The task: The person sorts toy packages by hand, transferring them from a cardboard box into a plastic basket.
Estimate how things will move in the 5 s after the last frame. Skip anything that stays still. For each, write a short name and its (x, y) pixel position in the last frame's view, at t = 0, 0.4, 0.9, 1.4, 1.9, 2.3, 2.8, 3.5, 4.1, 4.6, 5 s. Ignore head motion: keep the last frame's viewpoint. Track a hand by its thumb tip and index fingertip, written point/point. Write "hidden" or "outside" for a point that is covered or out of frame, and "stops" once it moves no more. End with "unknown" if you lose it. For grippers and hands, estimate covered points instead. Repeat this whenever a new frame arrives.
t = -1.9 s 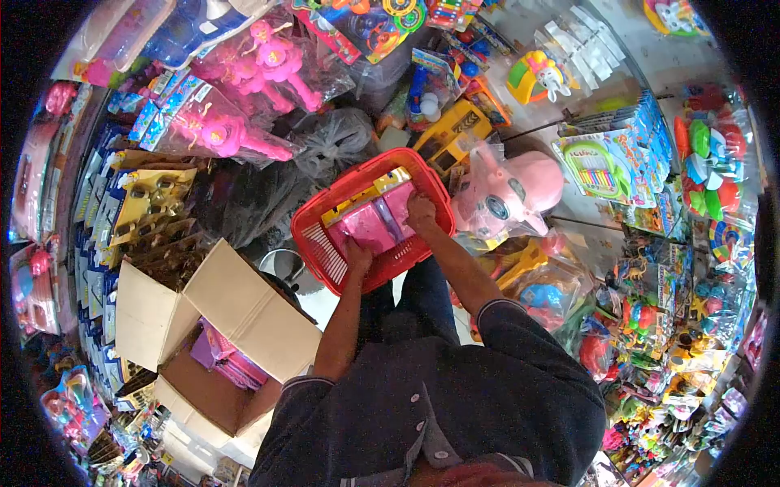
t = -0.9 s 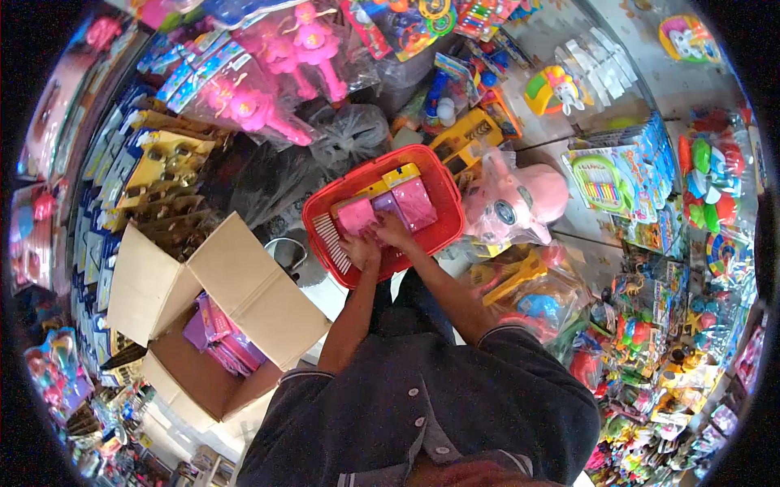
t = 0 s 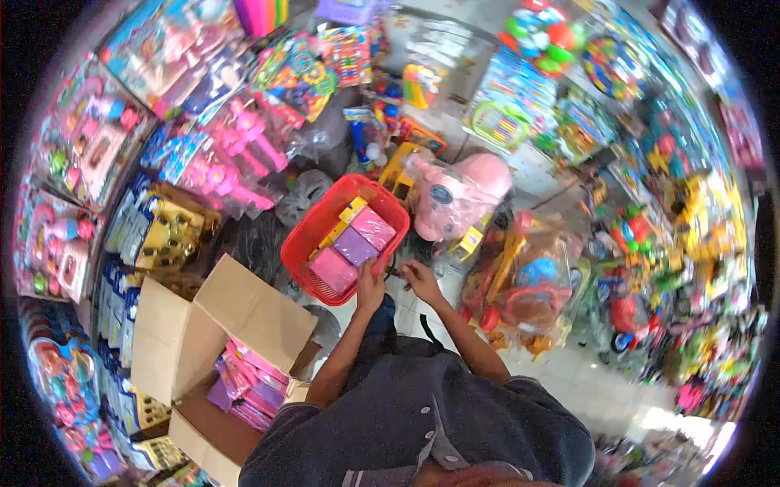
pink toy package: hidden hidden hidden (239, 367) (239, 367) (239, 367) (241, 357) (236, 359) (214, 373) (200, 396) (238, 417)
purple toy package: hidden hidden hidden (239, 336) (239, 336) (239, 336) (236, 342) (238, 341) (215, 365) (226, 383) (264, 416)
left hand: (382, 271)/(373, 258) (405, 374)/(400, 371) (394, 385)/(396, 376) (272, 440)/(279, 428) (240, 426)/(247, 417) (223, 404)/(227, 395) (250, 360)/(240, 359) (254, 364)/(243, 365) (227, 383)/(229, 376) (223, 409)/(205, 399) (240, 424)/(229, 409)
right hand: (403, 268)/(401, 265) (433, 354)/(435, 357) (415, 364)/(417, 358) (286, 413)/(284, 406) (257, 422)/(259, 415) (230, 401)/(230, 383) (247, 366)/(232, 330) (255, 359)/(237, 331) (228, 387)/(219, 361) (219, 402)/(228, 367) (252, 438)/(266, 402)

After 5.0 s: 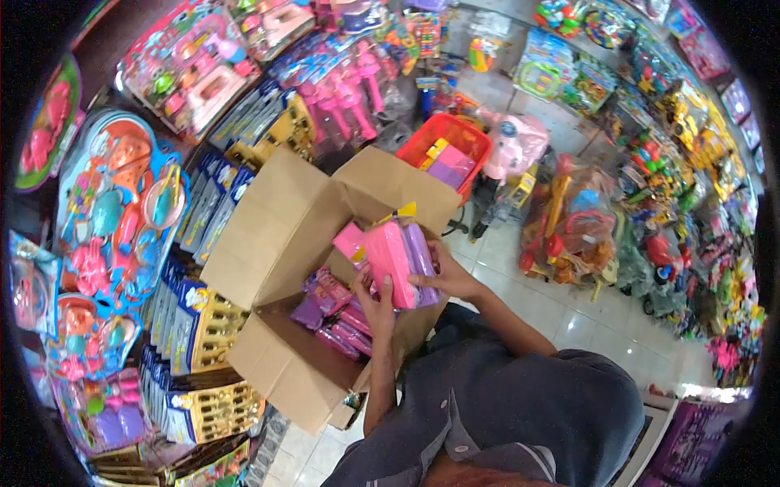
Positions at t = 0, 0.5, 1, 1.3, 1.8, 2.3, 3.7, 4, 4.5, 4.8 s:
pink toy package: (390, 263) (420, 263) (494, 218) (531, 201) (501, 182) (455, 156) (445, 170) (446, 163) (445, 170) (445, 172)
purple toy package: (419, 261) (458, 249) (539, 220) (566, 207) (531, 181) (482, 149) (458, 154) (457, 155) (456, 160) (454, 161)
left hand: (387, 278)/(370, 267) (418, 279)/(405, 269) (495, 228)/(480, 219) (532, 207)/(519, 201) (505, 186)/(493, 187) (459, 156)/(452, 164) (444, 175)/(438, 183) (449, 172)/(441, 159) (449, 185)/(441, 168) (450, 191)/(441, 178)
right hand: (411, 280)/(421, 245) (457, 276)/(471, 237) (556, 227)/(551, 204) (582, 202)/(574, 191) (544, 171)/(537, 168) (489, 144)/(488, 137) (469, 150)/(464, 141) (464, 161)/(462, 154) (470, 172)/(467, 161) (467, 172)/(467, 166)

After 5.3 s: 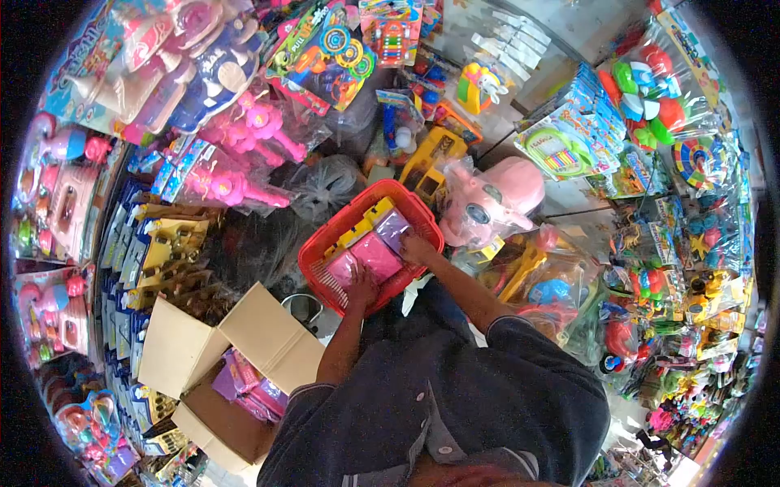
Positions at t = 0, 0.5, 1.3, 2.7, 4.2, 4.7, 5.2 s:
left hand: (373, 280)/(368, 262) (408, 292)/(398, 285) (404, 341)/(399, 337) (342, 424)/(340, 422) (260, 481)/(258, 473) (268, 463)/(257, 456) (285, 460)/(276, 446)
right hand: (401, 250)/(401, 241) (411, 278)/(416, 259) (444, 339)/(445, 336) (368, 414)/(371, 407) (271, 474)/(266, 462) (269, 452)/(270, 447) (271, 439)/(281, 432)

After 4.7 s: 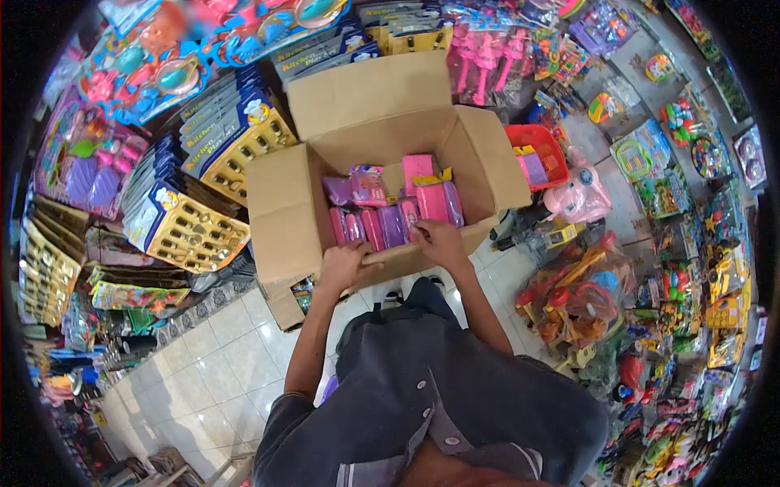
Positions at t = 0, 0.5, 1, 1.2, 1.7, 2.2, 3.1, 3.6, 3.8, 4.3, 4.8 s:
purple toy package: (338, 190) (338, 190) (338, 190) (337, 190) (342, 186) (344, 176) (379, 197) (408, 215) (429, 233) (492, 243) (555, 245)
pink toy phone package: (368, 186) (368, 186) (368, 186) (367, 189) (370, 190) (378, 177) (406, 193) (437, 218) (456, 232) (513, 251) (577, 262)
left hand: (379, 266)/(365, 252) (404, 272)/(393, 257) (373, 179)/(365, 184) (359, 190)/(336, 185) (352, 192)/(333, 184) (343, 182)/(331, 178) (374, 214)/(367, 195) (426, 243)/(415, 215) (450, 259)/(436, 231) (495, 268)/(485, 239) (546, 247)/(538, 223)
right hand: (416, 231)/(418, 228) (422, 223)/(433, 225) (398, 182)/(410, 186) (375, 192)/(378, 184) (371, 189)/(376, 186) (391, 173)/(389, 169) (421, 216)/(417, 188) (449, 254)/(477, 212) (466, 269)/(491, 230) (506, 273)/(540, 251) (602, 272)/(589, 261)

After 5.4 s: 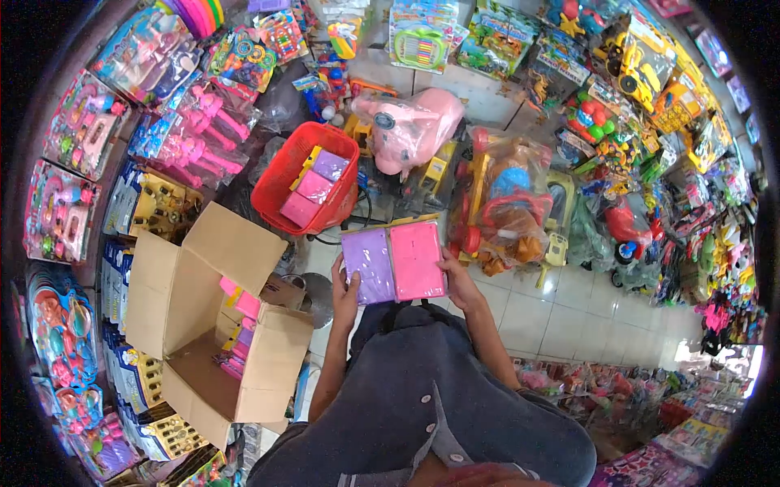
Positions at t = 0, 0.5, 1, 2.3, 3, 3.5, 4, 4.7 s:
purple toy package: (368, 265) (331, 223) (300, 186) (307, 181) (310, 185) stops
pink toy phone package: (416, 259) (375, 209) (332, 167) (323, 161) (331, 170) stops
left hand: (357, 273)/(343, 254) (318, 227)/(308, 219) (289, 192)/(286, 194) (317, 189)/(293, 173) (322, 191)/(295, 181) (319, 189)/(292, 178) (321, 189)/(296, 177) (354, 298)/(354, 298)
right hand: (439, 263)/(428, 245) (387, 194)/(382, 195) (337, 153)/(340, 154) (334, 165)/(327, 143) (341, 162)/(333, 152) (334, 161)/(332, 152) (340, 198)/(327, 188) (438, 279)/(440, 278)

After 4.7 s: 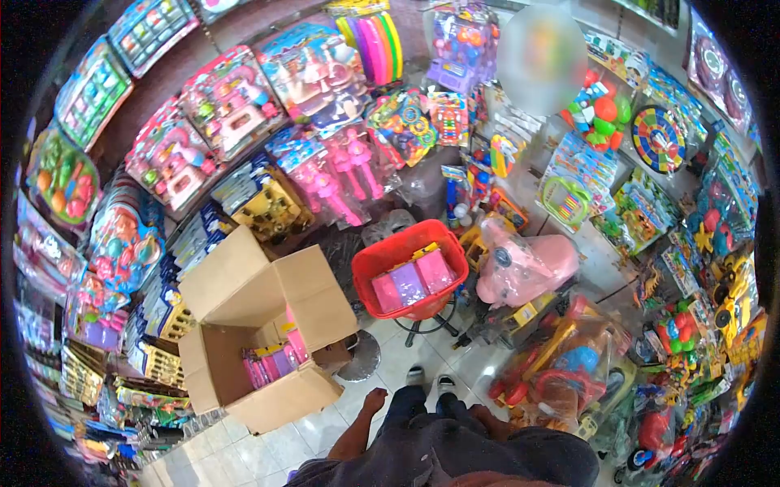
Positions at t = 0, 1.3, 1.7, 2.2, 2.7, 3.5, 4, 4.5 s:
pink and purple toy package: hidden (249, 379) (249, 379) (249, 379) (249, 379) (250, 371) (246, 367) (240, 360)
left hand: (387, 392)/(388, 391) (314, 456)/(321, 457) (249, 438)/(258, 438) (229, 359)/(234, 358) (272, 380)/(271, 381) (268, 373)/(267, 375) (271, 377)/(267, 373) (260, 359)/(258, 358)
right hand: (465, 414)/(467, 413) (330, 429)/(336, 423) (272, 435)/(287, 431) (238, 367)/(249, 372) (273, 375)/(271, 374) (269, 372)/(272, 361) (269, 367)/(274, 363) (260, 357)/(268, 351)

